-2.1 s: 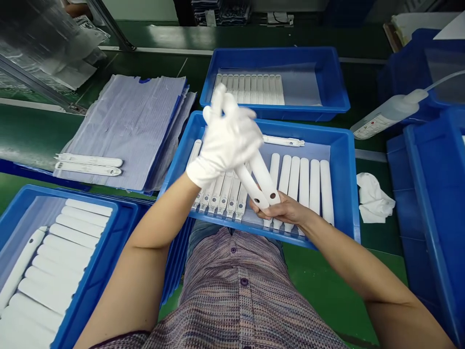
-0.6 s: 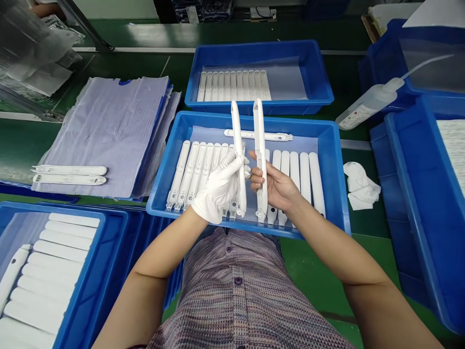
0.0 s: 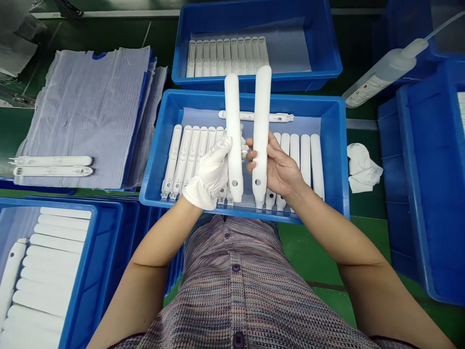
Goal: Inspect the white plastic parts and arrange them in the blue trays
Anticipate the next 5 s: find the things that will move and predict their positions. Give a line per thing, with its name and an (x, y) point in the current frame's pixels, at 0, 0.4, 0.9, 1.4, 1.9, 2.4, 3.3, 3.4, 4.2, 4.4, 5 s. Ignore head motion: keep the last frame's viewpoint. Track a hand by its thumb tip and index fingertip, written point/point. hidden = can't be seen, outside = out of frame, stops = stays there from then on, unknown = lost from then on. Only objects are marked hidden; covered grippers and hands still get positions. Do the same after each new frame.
long white plastic part: (234, 139) (235, 136) (234, 137) (246, 172) stops
long white plastic part: (261, 136) (256, 133) (264, 124) (258, 173) (254, 176) stops
long white plastic part: (260, 164) (260, 164) (260, 164) (260, 164) (260, 164) (267, 164) (225, 136) (228, 144) (231, 121) (228, 112) (242, 140)
long white plastic part: (273, 172) (273, 172) (273, 172) (273, 172) (273, 172) (280, 167) (245, 129) (245, 135) (252, 110) (258, 110) (272, 145)
left hand: (235, 136)/(246, 133) (242, 138)/(248, 128) (242, 147)/(263, 134) (257, 166)/(251, 149) (256, 167)/(256, 161) (280, 150)/(283, 144) unknown
right hand: (261, 145)/(254, 127) (251, 161)/(253, 126) (255, 161)/(257, 130) (259, 172)/(254, 157) (266, 129)/(266, 134) (270, 101)/(266, 116) (262, 193)/(249, 180) (266, 196)/(250, 182) (256, 173)/(257, 147) (262, 156)/(273, 121) (268, 146)/(262, 140)

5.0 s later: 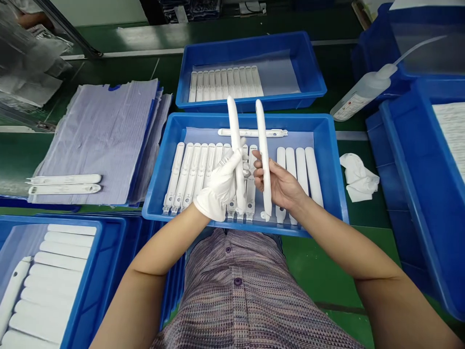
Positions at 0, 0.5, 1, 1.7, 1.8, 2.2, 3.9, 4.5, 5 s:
long white plastic part: (237, 155) (238, 152) (242, 155) (255, 177) (258, 183) (260, 184) stops
long white plastic part: (264, 159) (263, 152) (265, 150) (275, 178) (276, 180) (270, 185) stops
long white plastic part: (281, 183) (281, 183) (281, 183) (281, 183) (281, 183) (281, 183) (224, 153) (218, 151) (233, 133)
long white plastic part: (292, 183) (292, 183) (292, 183) (292, 183) (292, 183) (292, 183) (241, 151) (235, 142) (254, 132)
left hand: (241, 147)/(249, 139) (240, 148)/(249, 142) (254, 159)/(255, 160) (269, 169)/(259, 151) (274, 175)/(259, 152) (268, 178)/(257, 158) unknown
right hand: (262, 159)/(255, 154) (264, 161)/(259, 146) (257, 176)/(256, 149) (273, 181)/(273, 156) (275, 183)/(276, 160) (273, 171)/(271, 167) (257, 211)/(243, 194) (252, 212)/(237, 198) (257, 168)/(261, 150)

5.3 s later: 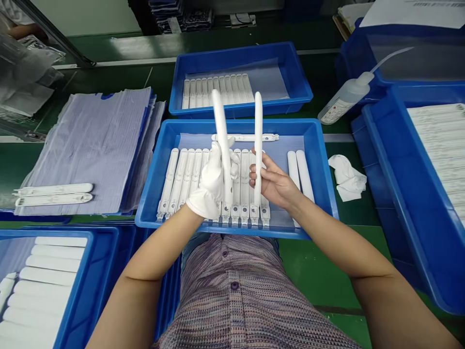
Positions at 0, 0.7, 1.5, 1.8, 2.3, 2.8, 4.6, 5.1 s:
long white plastic part: (223, 148) (236, 155) (231, 156) (231, 152) (268, 185) hidden (272, 191) (272, 191)
long white plastic part: (258, 149) (260, 153) (254, 143) (254, 143) (287, 181) hidden (282, 191) (282, 191)
long white plastic part: (294, 184) (294, 184) (294, 184) (294, 184) (294, 184) (294, 184) (227, 159) (225, 145)
long white plastic part: (305, 181) (305, 181) (305, 181) (305, 181) (305, 181) (305, 181) (241, 151) (241, 141)
left hand: (223, 138)/(238, 138) (237, 149)/(248, 141) (243, 160)/(245, 140) (243, 161)/(252, 143) (280, 182)/(269, 156) unknown
right hand: (257, 169)/(253, 152) (258, 169)/(260, 153) (250, 180)/(252, 150) (254, 178)/(252, 152) (285, 188)/(283, 167) (288, 152)/(290, 152) (259, 211)/(241, 197) (253, 207)/(240, 193)

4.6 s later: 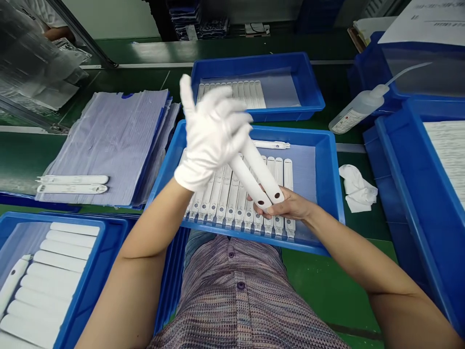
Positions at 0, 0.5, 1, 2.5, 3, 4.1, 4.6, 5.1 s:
long white plastic part: (237, 162) (237, 147) hidden (256, 157) (252, 151) (309, 200) (314, 204) (300, 195)
long white plastic part: (251, 154) (252, 145) (259, 145) (267, 151) (271, 148) hidden hidden hidden
long white plastic part: (260, 144) (260, 144) (260, 144) (260, 144) (260, 144) (260, 144) (257, 143) (248, 150)
right hand: (268, 214)/(250, 200) (262, 210)/(248, 196) (262, 180)/(268, 158) (269, 185)/(267, 154) (267, 188)/(270, 161) (326, 188)/(319, 177) (277, 146)/(271, 146) (260, 158)/(259, 163)

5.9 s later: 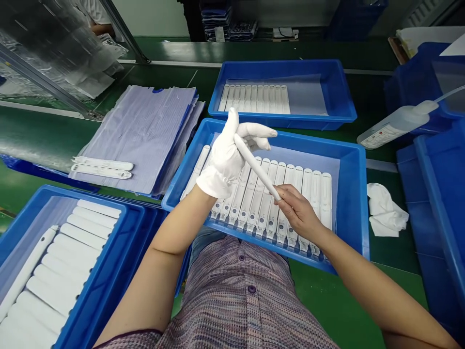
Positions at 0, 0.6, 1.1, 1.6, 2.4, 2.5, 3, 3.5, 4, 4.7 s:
long white plastic part: (259, 172) (268, 171) (255, 182) (250, 172) (263, 182) (289, 166) (389, 147) (389, 144) (407, 148) (426, 149)
left hand: (234, 104)/(271, 134) (232, 107)/(261, 147) (219, 108)/(246, 135) unknown
right hand: (279, 200)/(265, 188) (285, 196)/(274, 186) (271, 212)/(260, 195) (269, 219)/(252, 208) (264, 218)/(257, 199) (284, 203)/(279, 186) (352, 184)/(364, 164) (349, 182)/(360, 164) (357, 179)/(365, 164) (411, 164)/(369, 163)

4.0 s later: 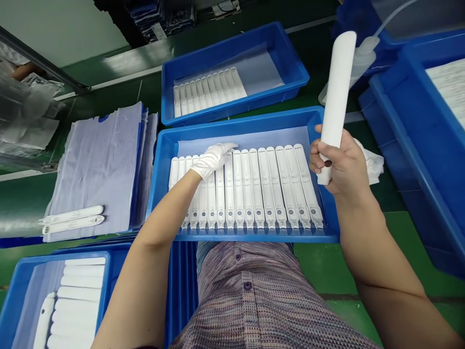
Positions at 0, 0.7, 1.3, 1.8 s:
long white plastic part: (336, 105) (342, 103) (337, 105) (317, 114)
left hand: (228, 155)/(236, 145) (255, 154)/(266, 140) (279, 156)/(287, 142) (306, 172)/(305, 153)
right hand: (313, 147)/(318, 128) (355, 116)/(322, 126) (325, 137)/(333, 109) (314, 149)/(314, 125)

